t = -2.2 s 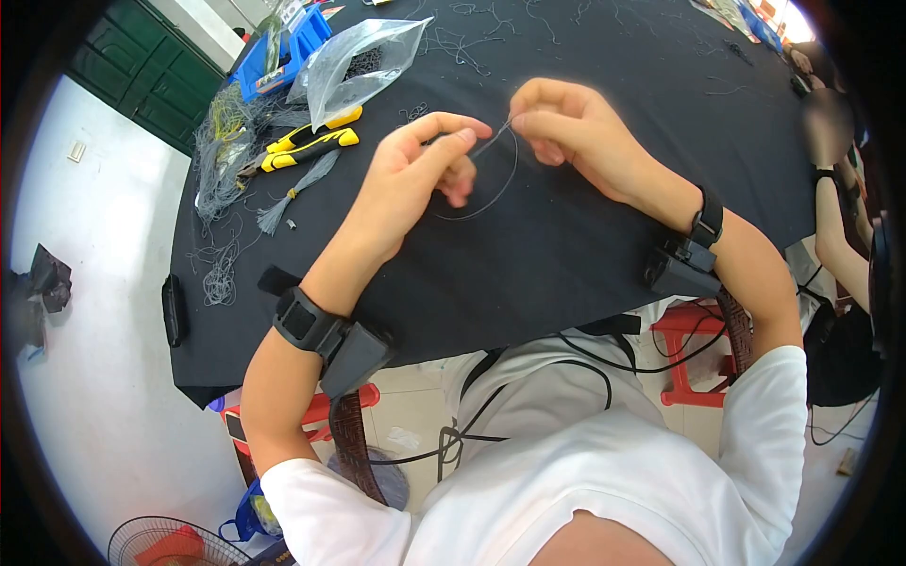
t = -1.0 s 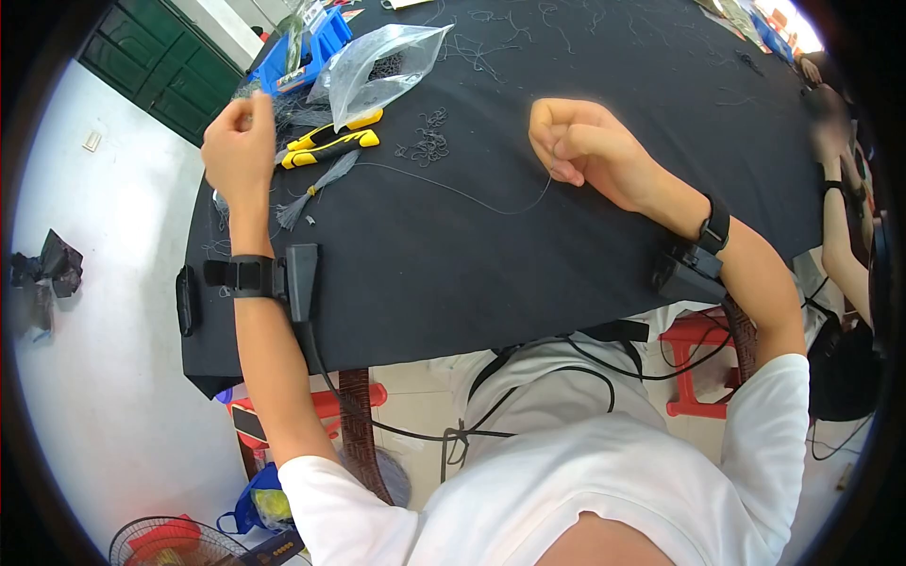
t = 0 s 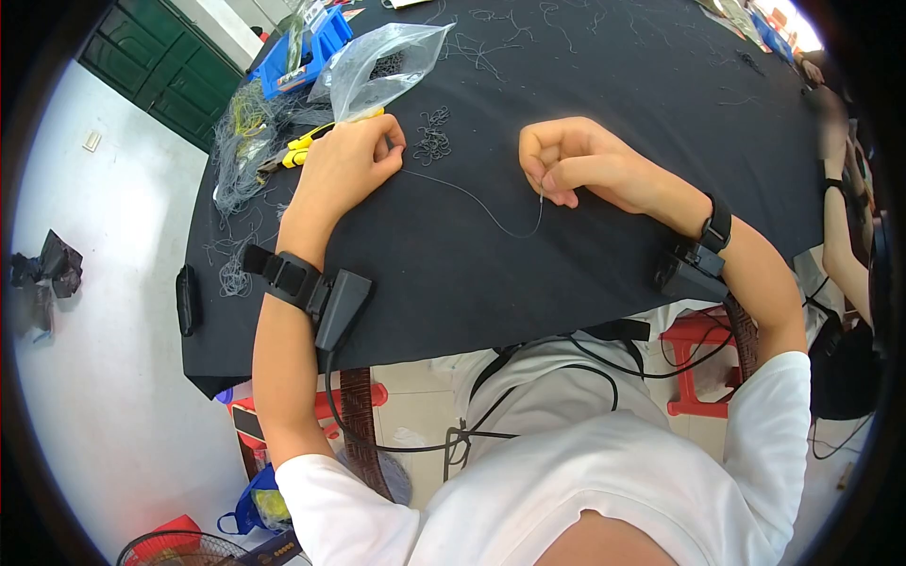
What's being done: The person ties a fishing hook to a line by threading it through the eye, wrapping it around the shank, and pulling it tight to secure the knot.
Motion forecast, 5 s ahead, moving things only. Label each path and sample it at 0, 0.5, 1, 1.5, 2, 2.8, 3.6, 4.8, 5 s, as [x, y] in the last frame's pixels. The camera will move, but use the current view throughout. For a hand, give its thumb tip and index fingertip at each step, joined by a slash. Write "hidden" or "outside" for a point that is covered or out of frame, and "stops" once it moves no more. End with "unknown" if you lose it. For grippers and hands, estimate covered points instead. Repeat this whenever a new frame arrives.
small dark fishing hook: hidden hidden hidden hidden hidden [416, 138] [508, 140] [513, 152] [513, 152]
left hand: [396, 152]/[393, 146] [390, 156]/[392, 145] [392, 146]/[388, 137] [413, 133]/[415, 122] [407, 139]/[416, 130] [407, 138]/[416, 125] [490, 143]/[494, 124] [501, 156]/[507, 151] [502, 157]/[508, 152]

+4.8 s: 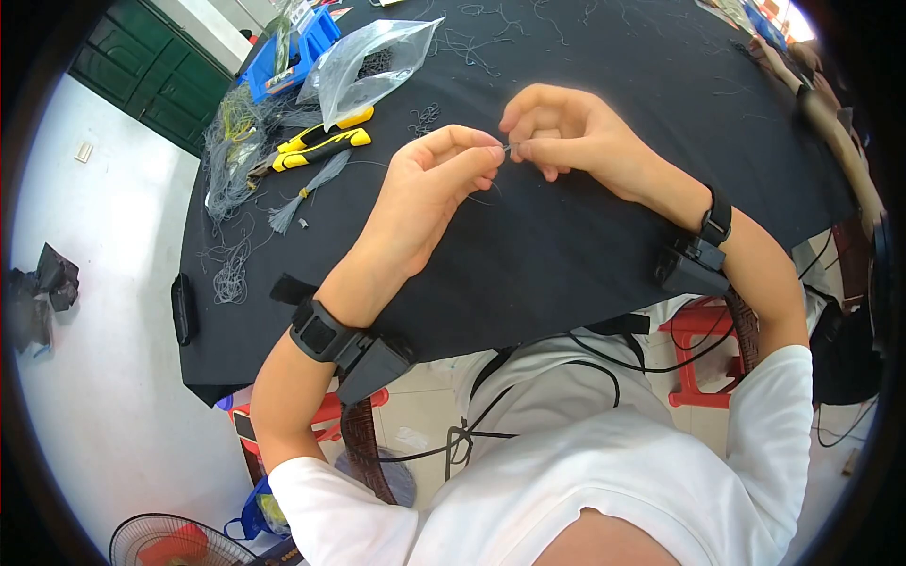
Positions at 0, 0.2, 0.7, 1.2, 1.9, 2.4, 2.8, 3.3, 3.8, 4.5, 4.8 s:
thin gray fishing line: [478, 201] [479, 200] [478, 200] [504, 147] [506, 145] [505, 154] [505, 153] [508, 156] [512, 153] [514, 157] [511, 166]
left hand: [494, 152]/[500, 146] [495, 153]/[500, 148] [493, 152]/[500, 147] [491, 142]/[505, 154] [498, 146]/[499, 145] [492, 159]/[494, 153] [492, 162]/[492, 156] [496, 163]/[497, 161] [499, 160]/[499, 156] [503, 162]/[501, 159] [499, 169]/[495, 167]
right hand: [524, 147]/[512, 139] [521, 157]/[506, 149] [520, 149]/[511, 144] [522, 144]/[517, 142] [518, 145]/[505, 136] [518, 153]/[509, 150] [519, 153]/[513, 151] [520, 157]/[514, 154] [522, 157]/[513, 154] [523, 161]/[520, 159] [523, 169]/[519, 164]

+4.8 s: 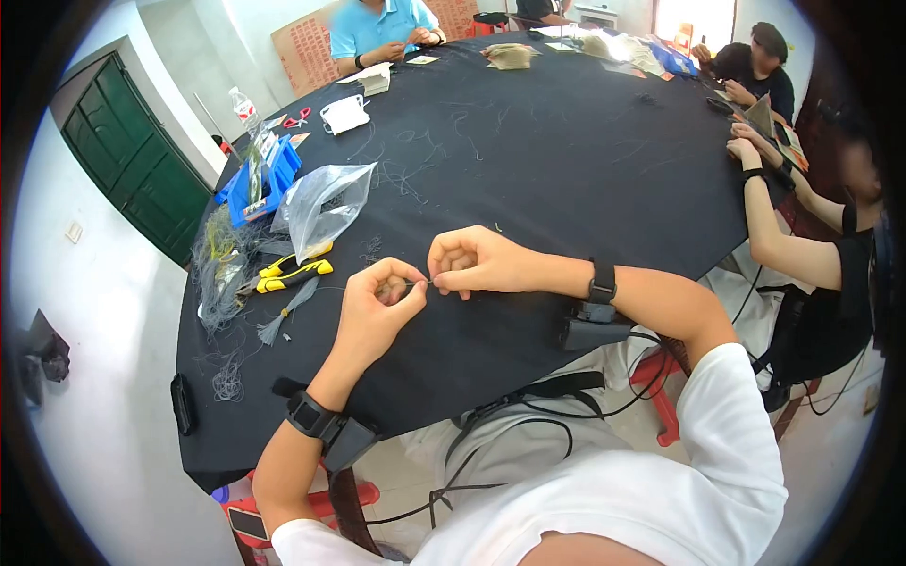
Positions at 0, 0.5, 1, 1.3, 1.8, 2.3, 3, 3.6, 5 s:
thin gray fishing line: [430, 283] [425, 271] [415, 314] [420, 287] [429, 262] [456, 245] [459, 266] [441, 226] [435, 270]
small dark fishing hook: [428, 280] [419, 267] [423, 264] [418, 268] [428, 278] [452, 327] [433, 295] [440, 304] [430, 280]
left hand: [423, 287]/[420, 285] [412, 277]/[410, 270] [415, 274]/[417, 265] [407, 270]/[410, 265] [420, 281]/[420, 275] [442, 330]/[439, 322] [423, 302]/[417, 295] [426, 312]/[427, 301] [417, 287]/[418, 282]
right hand: [439, 284]/[437, 280] [438, 268]/[422, 271] [435, 303]/[430, 308] [441, 269]/[437, 271] [448, 233]/[443, 235] [488, 169]/[484, 158] [470, 204]/[458, 187] [492, 159]/[482, 158] [459, 265]/[462, 269]

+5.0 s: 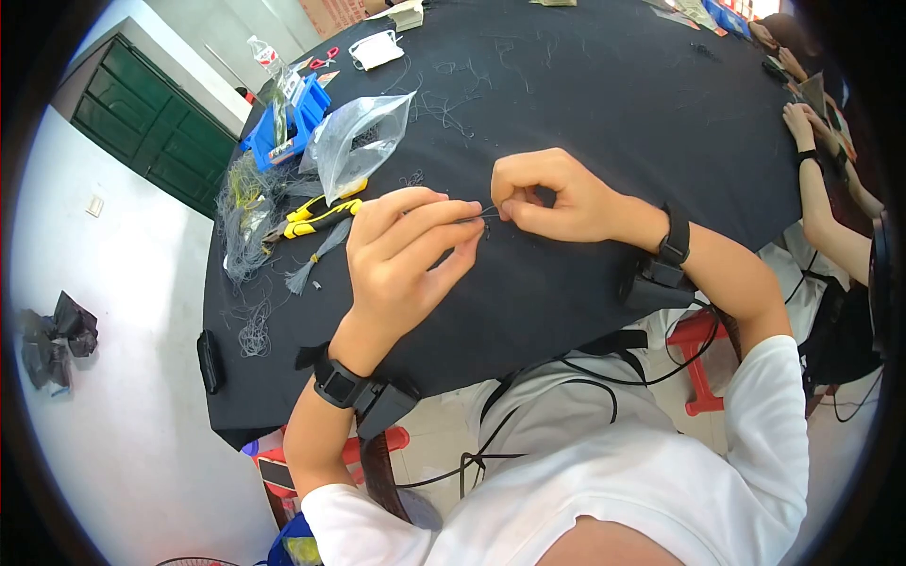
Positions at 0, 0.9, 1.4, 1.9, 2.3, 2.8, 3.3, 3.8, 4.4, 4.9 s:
thin gray fishing line: [488, 212] [476, 215] [476, 214] [473, 215] [473, 218] [477, 217] [479, 226] [496, 223] [502, 268] [501, 231]
small dark fishing hook: [483, 224] [470, 214] [469, 214] [469, 215] [465, 216] [472, 212] [455, 201] [469, 212] [473, 206] [466, 203]
left hand: [466, 232]/[469, 226] [463, 221]/[460, 209] [462, 226]/[460, 213] [464, 226]/[459, 216] [462, 227]/[457, 217] [462, 215]/[462, 208] [448, 207]/[446, 199] [458, 222]/[458, 209] [457, 211]/[457, 196] [453, 215]/[452, 200]
right hand: [516, 207]/[519, 212] [488, 222]/[479, 227] [491, 215]/[495, 225] [489, 215]/[491, 222] [485, 213]/[488, 220] [483, 229]/[488, 234] [491, 209]/[498, 212] [496, 191]/[496, 193] [484, 228]/[491, 232] [495, 185]/[493, 191]

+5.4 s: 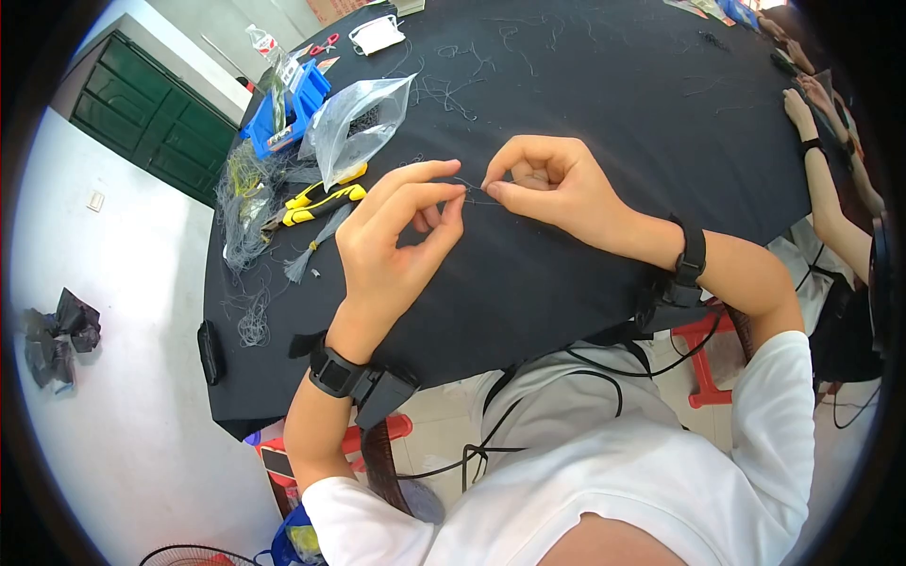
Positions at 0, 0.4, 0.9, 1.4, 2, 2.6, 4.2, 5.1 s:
thin gray fishing line: [484, 202] [488, 201] [494, 208] [507, 222] [508, 217] [509, 230] stops

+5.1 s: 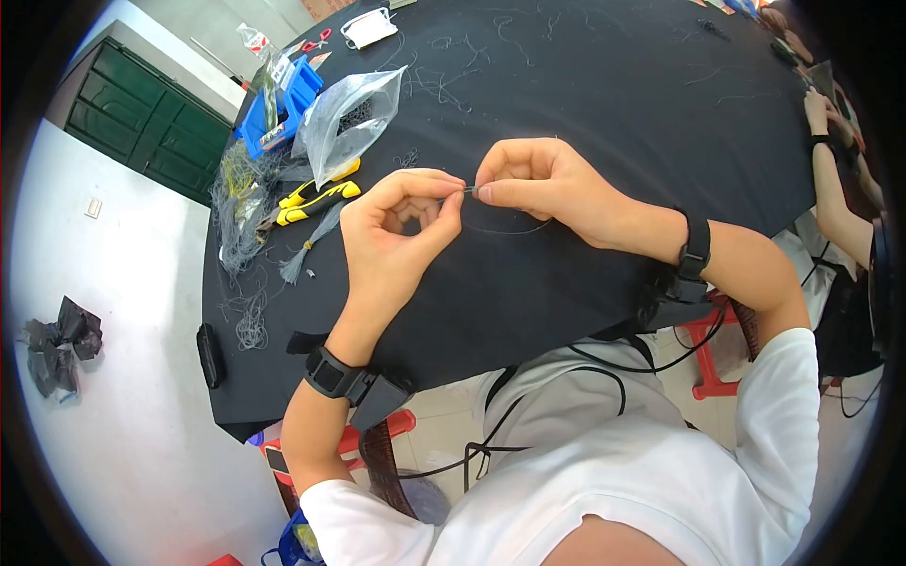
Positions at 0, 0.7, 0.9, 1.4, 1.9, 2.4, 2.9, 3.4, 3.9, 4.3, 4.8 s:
thin gray fishing line: [504, 232] [504, 232] [506, 232] [506, 232] [506, 231] [502, 222] [499, 222] [464, 206] [480, 198] [507, 231] [473, 205]
small dark fishing hook: [469, 188] [467, 190] [469, 190] [469, 190] [468, 189] [461, 186] [464, 186] [450, 179] [458, 182] [477, 197] [463, 182]
left hand: [457, 203]/[455, 188] [458, 205]/[457, 191] [458, 205]/[456, 190] [457, 206]/[456, 192] [456, 204]/[455, 190] [450, 202]/[447, 187] [451, 199]/[450, 184] [441, 190]/[440, 176] [446, 198]/[445, 183] [461, 211]/[461, 194] [449, 192]/[448, 177]
right hand: [485, 192]/[485, 196] [481, 190]/[483, 195] [482, 191]/[483, 195] [482, 193]/[480, 196] [487, 188]/[487, 189] [486, 186]/[485, 192] [484, 199]/[485, 200] [488, 207]/[493, 209] [500, 179]/[505, 179] [491, 198]/[502, 200] [489, 226]/[505, 229]

